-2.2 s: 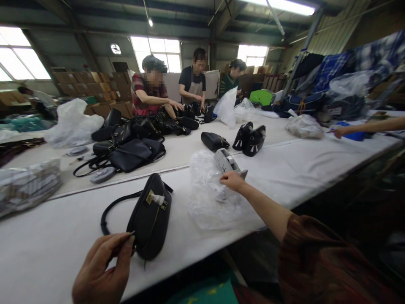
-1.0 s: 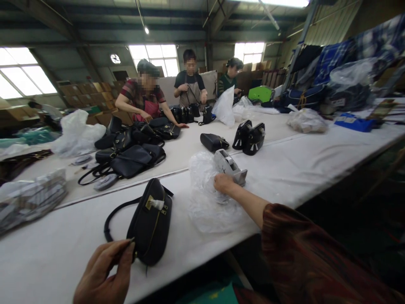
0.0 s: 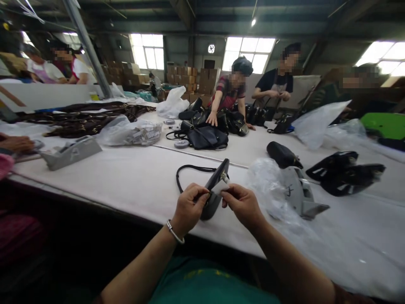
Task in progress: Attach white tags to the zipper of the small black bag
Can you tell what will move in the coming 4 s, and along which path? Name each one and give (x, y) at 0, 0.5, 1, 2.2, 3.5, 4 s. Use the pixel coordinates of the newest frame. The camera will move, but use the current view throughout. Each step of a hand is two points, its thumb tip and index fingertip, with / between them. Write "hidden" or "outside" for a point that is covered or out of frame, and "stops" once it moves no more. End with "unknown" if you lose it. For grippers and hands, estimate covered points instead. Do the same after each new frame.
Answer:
small white tag: (219, 187) (214, 192) (214, 192) (208, 189) (206, 186) (206, 186)
right hand: (221, 193)/(220, 193) (212, 198)/(208, 197) (211, 196)/(209, 194) (211, 194)/(206, 192) (211, 193)/(209, 196) (211, 193)/(211, 194)

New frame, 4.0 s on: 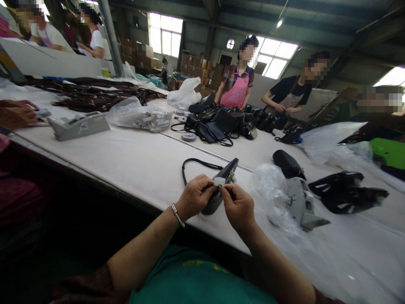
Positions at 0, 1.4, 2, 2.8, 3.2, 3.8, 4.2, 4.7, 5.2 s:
left hand: (215, 187)/(216, 191) (216, 188)/(217, 192) (218, 188)/(218, 191) (217, 190)/(220, 189) (217, 190)/(219, 190) (218, 193)/(222, 191) (217, 197)/(224, 191) (219, 187)/(220, 188) (219, 186)/(218, 189)
right hand: (222, 189)/(222, 191) (224, 186)/(221, 186) (225, 189)/(231, 175) (223, 187)/(221, 193) (222, 186)/(223, 195) (220, 189)/(224, 197) (222, 185)/(225, 195) (223, 187)/(223, 194) (229, 190)/(222, 190)

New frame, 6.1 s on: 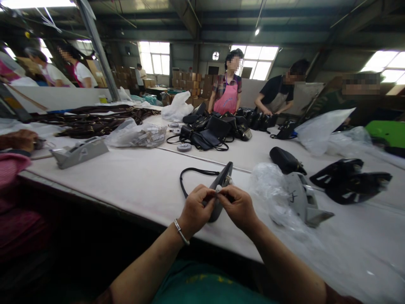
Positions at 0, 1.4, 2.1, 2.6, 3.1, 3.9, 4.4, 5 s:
small black handbag with strap: (220, 186) (222, 187) (230, 189) (228, 189) (226, 189) (222, 181) stops
left hand: (215, 199)/(217, 197) (217, 195)/(219, 197) (225, 195)/(218, 190) unknown
right hand: (219, 195)/(217, 196) (233, 193)/(231, 187) (327, 191)/(326, 195) (337, 207)/(332, 212) (324, 220)/(319, 223) (228, 197)/(226, 201) (225, 197)/(223, 200) (224, 193)/(225, 200)

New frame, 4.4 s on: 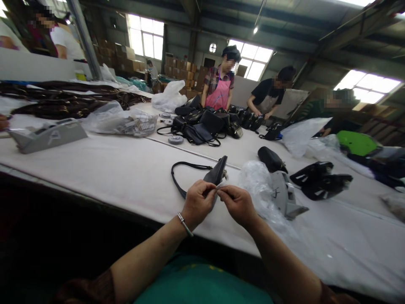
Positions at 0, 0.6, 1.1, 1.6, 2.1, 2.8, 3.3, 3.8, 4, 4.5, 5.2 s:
left hand: (214, 190)/(217, 190) (214, 190)/(218, 191) (215, 190)/(217, 192) (215, 191)/(217, 191) (214, 189)/(216, 190) (213, 194)/(217, 192) (213, 192)/(215, 192) (213, 191)/(213, 191) (212, 189)/(213, 174) (213, 189)/(214, 192) (216, 198)/(220, 195)
right hand: (219, 192)/(216, 195) (218, 188)/(218, 195) (219, 189)/(220, 195) (219, 189)/(220, 195) (220, 190)/(217, 192) (221, 191)/(217, 186) (225, 190)/(221, 188) (219, 191)/(214, 190) (218, 191)/(214, 191) (217, 188)/(218, 196) (216, 182)/(222, 194)

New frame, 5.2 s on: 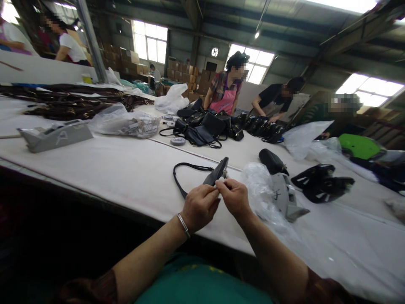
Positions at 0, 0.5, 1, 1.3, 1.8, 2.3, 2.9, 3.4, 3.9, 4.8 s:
small white tag: (220, 182) (218, 182) (213, 188) (211, 185) (208, 186) (207, 186) (206, 186) (206, 186) (217, 195) (216, 181)
left hand: (217, 197)/(221, 194) (213, 188)/(214, 187) (210, 187)/(209, 190) (211, 188)/(208, 192) (209, 184)/(206, 193) (210, 186)/(210, 194) (209, 187)/(207, 197) (209, 187)/(210, 192) (214, 199)/(218, 191) (208, 198)/(210, 187)
right hand: (217, 181)/(223, 194) (215, 182)/(220, 194) (216, 191)/(215, 190) (216, 189)/(211, 182) (214, 187)/(212, 190) (216, 188)/(214, 192) (215, 185)/(211, 187) (221, 181)/(216, 181) (221, 193)/(215, 193) (219, 181)/(219, 178)

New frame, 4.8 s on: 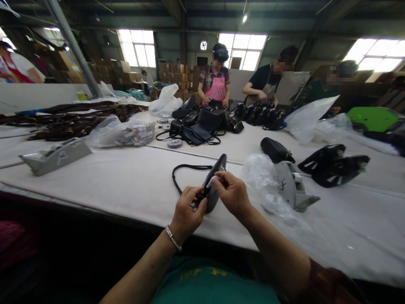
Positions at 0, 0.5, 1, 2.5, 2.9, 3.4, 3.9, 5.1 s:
small black handbag with strap: (214, 182) (215, 182) (216, 180) (205, 186) (198, 187) (203, 188) (207, 189) (218, 193)
small white tag: (211, 182) (215, 190) (208, 195) (178, 189) (168, 188) (181, 197) (199, 210) (203, 211)
left hand: (204, 201)/(206, 189) (207, 201)/(207, 186) (205, 202)/(207, 188) (188, 190)/(187, 190) (179, 191)/(175, 184) (190, 196)/(185, 197) (203, 208)/(197, 213) (211, 206)/(206, 212)
right hand: (214, 182)/(214, 178) (224, 201)/(220, 186) (214, 211)/(203, 203) (225, 200)/(222, 198) (210, 197)/(209, 197) (210, 193)/(213, 188) (215, 190)/(213, 189) (214, 217)/(211, 216)

